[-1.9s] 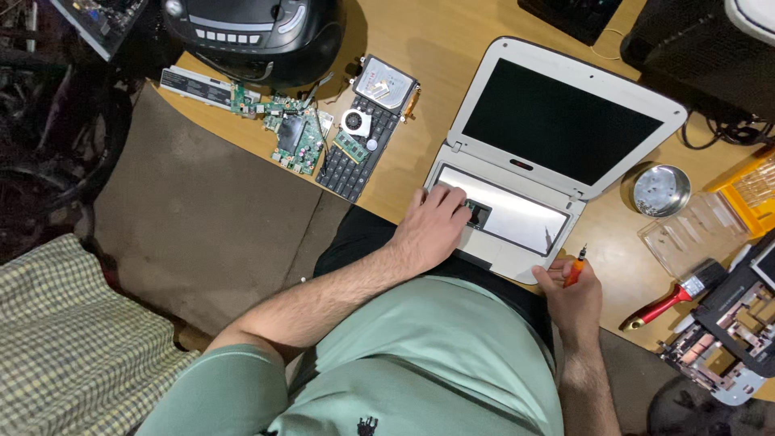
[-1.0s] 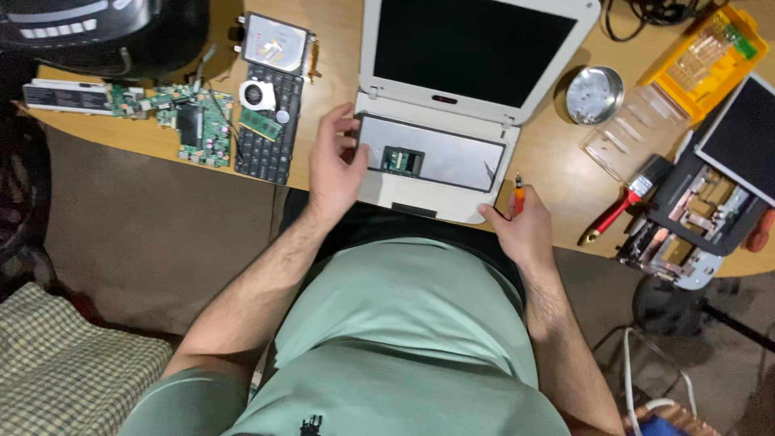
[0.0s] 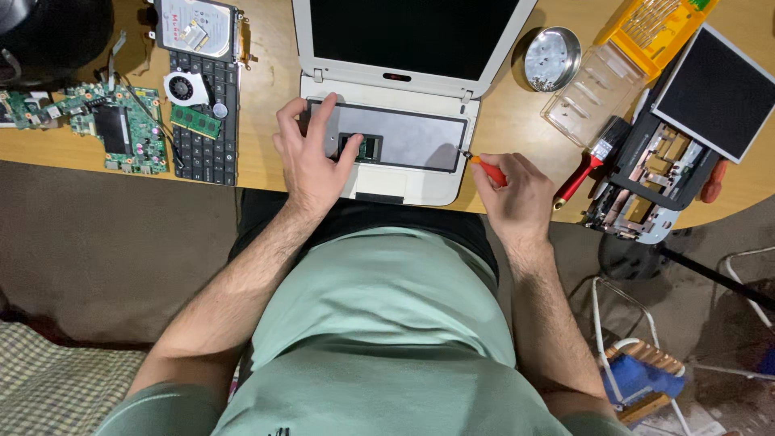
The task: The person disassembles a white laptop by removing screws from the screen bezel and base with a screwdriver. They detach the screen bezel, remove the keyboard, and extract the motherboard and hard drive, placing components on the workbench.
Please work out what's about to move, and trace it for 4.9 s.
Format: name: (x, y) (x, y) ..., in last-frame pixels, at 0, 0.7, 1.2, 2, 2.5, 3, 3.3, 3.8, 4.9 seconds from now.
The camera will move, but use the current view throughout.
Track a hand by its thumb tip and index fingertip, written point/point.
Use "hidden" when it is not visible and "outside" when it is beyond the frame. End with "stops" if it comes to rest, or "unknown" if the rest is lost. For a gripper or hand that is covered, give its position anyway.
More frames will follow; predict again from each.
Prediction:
orange-handled screwdriver: (488, 168) (481, 154) (468, 145) (477, 151) (476, 148) (478, 148) (485, 153) (520, 183) (507, 181)
left hand: (361, 135)/(335, 97) (359, 136)/(336, 99) (359, 138)/(336, 101) (360, 138)/(336, 101) (437, 163)/(441, 142) (456, 148)/(449, 148) (460, 138)/(457, 143) (463, 136)/(462, 134) (525, 120)/(518, 123)
right hand: (474, 165)/(482, 160) (476, 158)/(480, 153) (463, 148)/(461, 127) (470, 155)/(474, 142) (458, 143)/(474, 129) (476, 150)/(473, 137) (483, 153)/(478, 146) (510, 178)/(516, 173) (501, 190)/(517, 203)

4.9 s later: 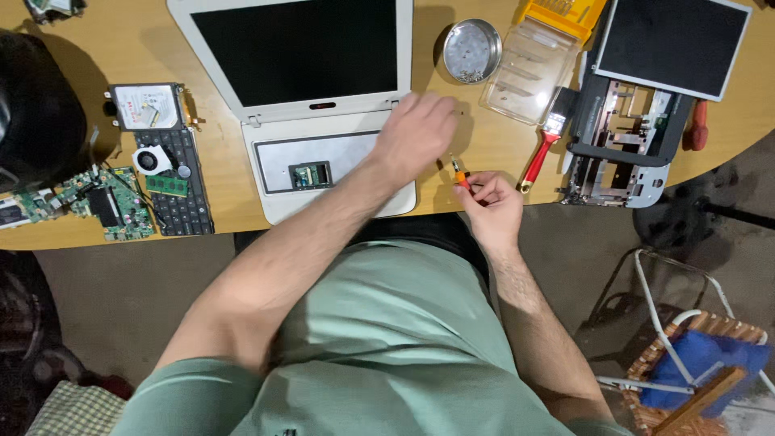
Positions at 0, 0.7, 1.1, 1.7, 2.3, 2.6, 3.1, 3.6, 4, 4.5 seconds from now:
orange-handled screwdriver: (461, 178) (415, 168) (412, 176) (430, 187) (497, 173) (507, 152) (471, 127) (417, 181) (406, 184) (406, 182)
silver cover plate with black rim and cutout: (332, 161) (332, 161) (333, 161) (343, 196) (453, 170) (469, 167) (435, 158) (412, 137) stops
hard drive in black caddy: (52, 7) (52, 7) (52, 7) (52, 7) (52, 7) (52, 7) (52, 7) (52, 7) outside outside
left hand: (454, 117)/(450, 121) (287, 184)/(261, 159) (323, 200)/(320, 190) (334, 229)/(329, 222) (399, 233)/(397, 232) (376, 226)/(381, 218) (272, 177)/(271, 192) (74, 5)/outside (79, 27)/outside (83, 50)/(66, 10)
right hand: (458, 188)/(477, 197) (396, 168)/(406, 145) (397, 176)/(403, 159) (414, 189)/(419, 164) (476, 172)/(494, 155) (477, 156)/(496, 129) (451, 140)/(462, 121) (401, 175)/(399, 169) (389, 181)/(389, 177) (389, 177)/(390, 175)

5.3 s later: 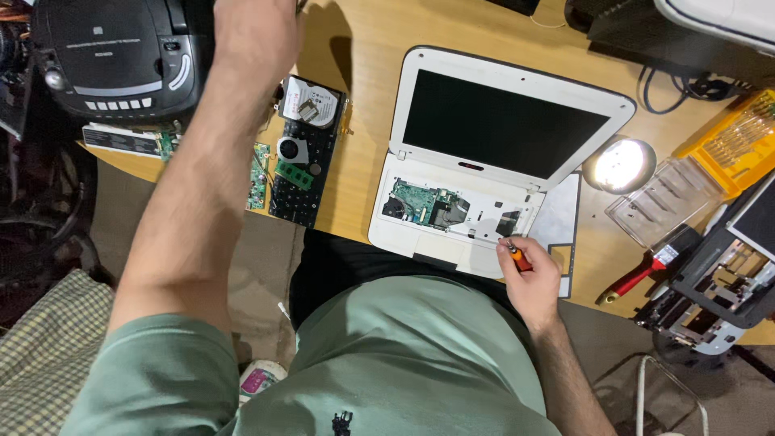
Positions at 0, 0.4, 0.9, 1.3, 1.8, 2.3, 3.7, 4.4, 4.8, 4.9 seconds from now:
orange-handled screwdriver: (518, 258) (516, 256) (518, 258) (515, 259) (516, 256) (524, 258) (586, 260) (587, 271) (578, 267) (574, 269)
green RAM module: (347, 118) (368, 168) stops
small white wireless card: hidden hidden (341, 194) (353, 204) (353, 198) stops
left hand: (298, 15)/(284, 7) (367, 182)/(359, 179) (342, 202)/(345, 187) (360, 211)/(345, 197) outside (358, 110)/(328, 57) (371, 230)/(372, 227) (348, 204)/(350, 195) (352, 201)/(345, 190) (359, 194)/(350, 180)
right hand: (503, 247)/(503, 244) (500, 248)/(500, 242) (500, 248)/(500, 242) (499, 248)/(499, 244) (500, 247)/(500, 242) (511, 246)/(500, 240) (546, 262)/(590, 241) (549, 255)/(591, 241) (562, 255)/(572, 248) (559, 257)/(568, 251)

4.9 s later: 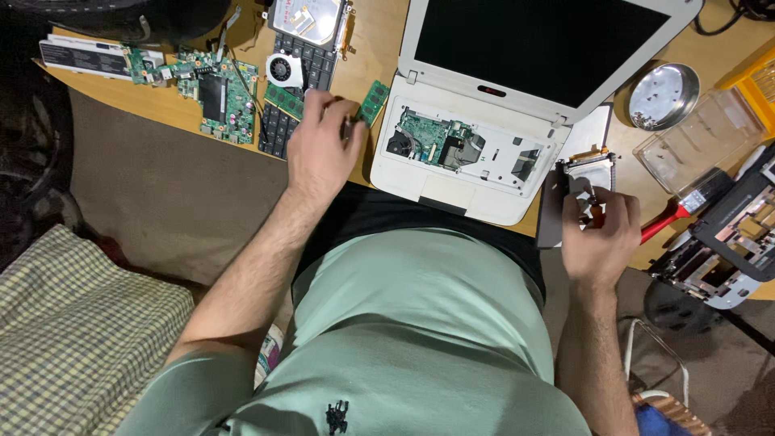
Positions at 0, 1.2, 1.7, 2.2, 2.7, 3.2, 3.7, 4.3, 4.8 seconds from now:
orange-handled screwdriver: (596, 213) (474, 168) (474, 167) (478, 154) (436, 196) (469, 159) (469, 149) (465, 148) (450, 150)
green RAM module: (372, 103) (429, 165) (432, 171) (428, 147) (430, 152) (417, 151) (427, 133) stops
left hand: (363, 124)/(352, 108) (429, 184)/(426, 178) (419, 180)/(413, 165) (406, 153)/(401, 132) (422, 172)/(425, 147) (400, 143)/(400, 126) (404, 143)/(400, 131) (401, 135)/(399, 132) (400, 131)/(384, 96)
right hand: (580, 200)/(590, 193) (440, 168)/(444, 164) (438, 169)/(449, 161) (443, 151)/(454, 141) (420, 178)/(417, 177) (436, 154)/(439, 142) (440, 146)/(443, 134) (440, 141)/(444, 132) (438, 139)/(443, 136)

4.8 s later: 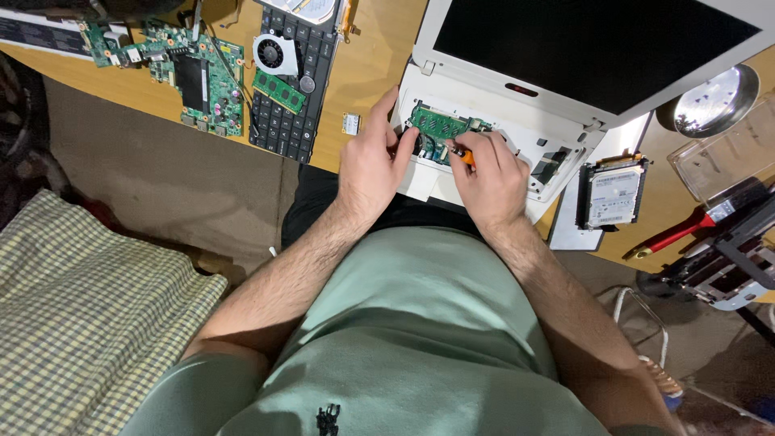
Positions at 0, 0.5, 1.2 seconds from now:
orange-handled screwdriver: (465, 155) (470, 151) (476, 177)
right hand: (452, 140)/(459, 140) (453, 135)/(462, 137) (457, 166)/(474, 131)

